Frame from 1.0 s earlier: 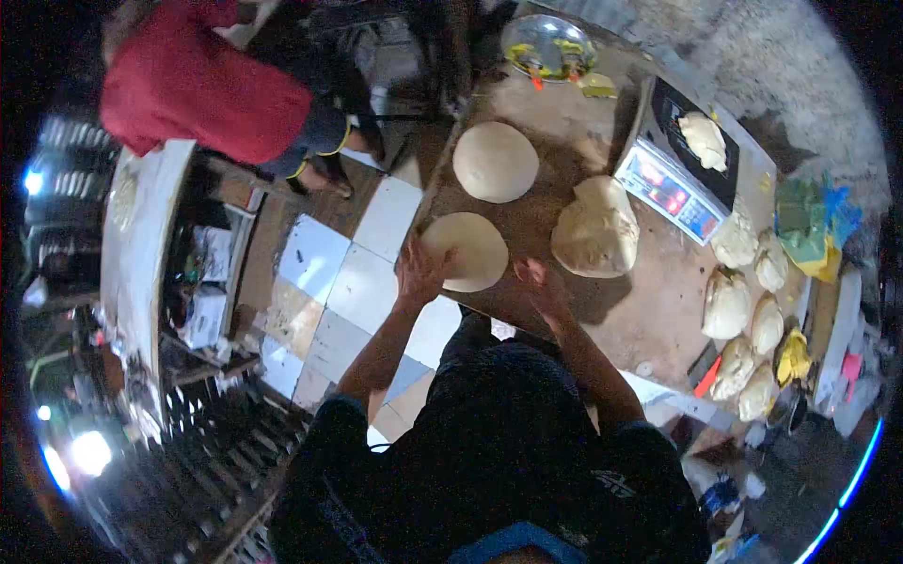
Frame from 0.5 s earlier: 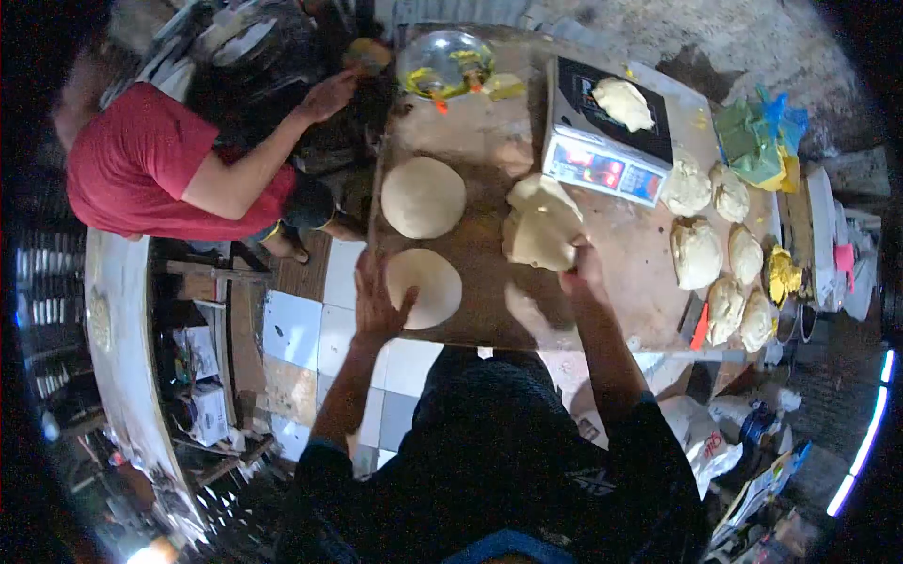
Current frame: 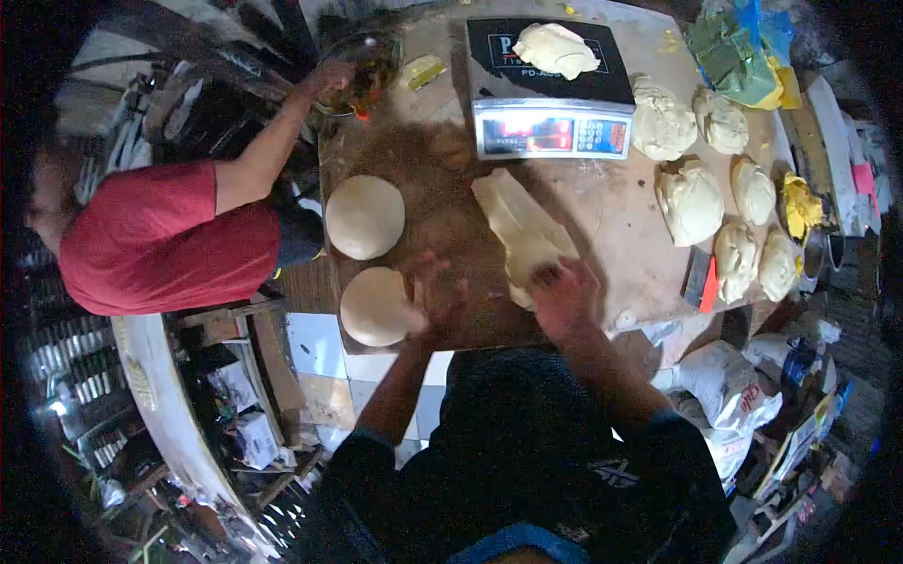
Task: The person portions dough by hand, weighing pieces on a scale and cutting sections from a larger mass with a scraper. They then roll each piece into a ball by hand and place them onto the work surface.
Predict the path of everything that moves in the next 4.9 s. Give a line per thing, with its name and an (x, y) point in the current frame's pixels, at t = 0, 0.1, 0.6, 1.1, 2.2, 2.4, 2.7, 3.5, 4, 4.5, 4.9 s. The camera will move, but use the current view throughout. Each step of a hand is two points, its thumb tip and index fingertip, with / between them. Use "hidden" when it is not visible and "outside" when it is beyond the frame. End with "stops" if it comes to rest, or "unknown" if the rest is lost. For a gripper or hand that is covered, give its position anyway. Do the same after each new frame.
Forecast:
large piece of pale dough: (526, 240) (521, 216) (523, 213) (543, 327) (563, 257) (535, 334) (589, 326) (584, 244) (573, 322) (593, 289) (596, 254)
left hand: (460, 278)/(442, 263) (506, 280)/(491, 267) (565, 208)/(531, 174) (547, 350)/(531, 320) (579, 266)/(555, 226) (547, 342)/(535, 314) (602, 358)/(595, 322) (623, 247)/(603, 214) (582, 314)/(567, 293) (583, 308)/(573, 289) (593, 258)/(575, 228)
right hand: (537, 263)/(534, 250) (508, 212)/(501, 201) (573, 234)/(578, 199) (541, 334)/(540, 317) (585, 236)/(565, 229) (550, 349)/(546, 318) (599, 349)/(580, 322) (606, 259)/(614, 234) (577, 333)/(568, 316) (607, 316)/(601, 288) (577, 219)/(571, 220)

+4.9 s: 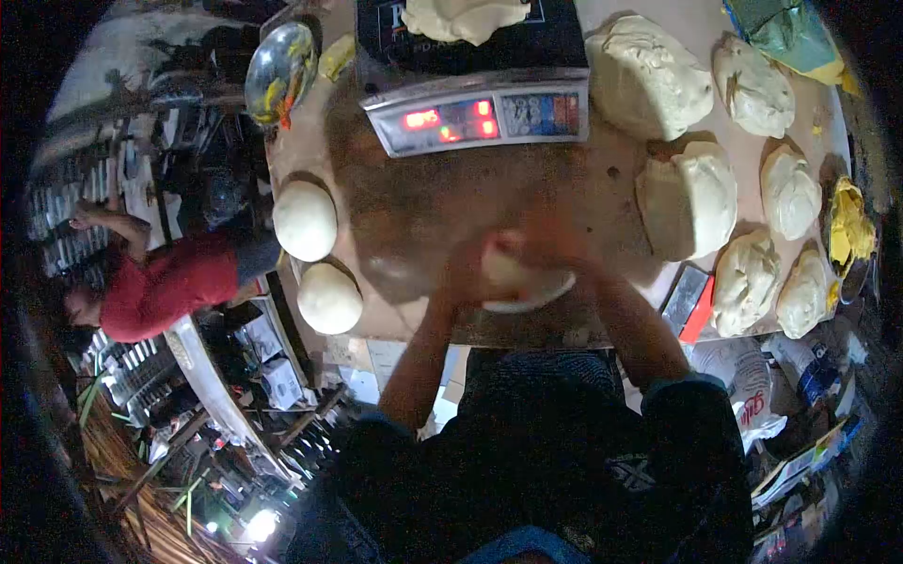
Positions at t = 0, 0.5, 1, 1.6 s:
large piece of pale dough: (522, 274) (508, 271) (462, 308) (462, 311)
left hand: (521, 276)/(509, 233) (534, 274)/(538, 209) (469, 310)/(440, 261) (432, 340)/(410, 305)
right hand: (494, 234)/(500, 225) (533, 262)/(553, 221) (453, 274)/(460, 242) (511, 282)/(514, 271)

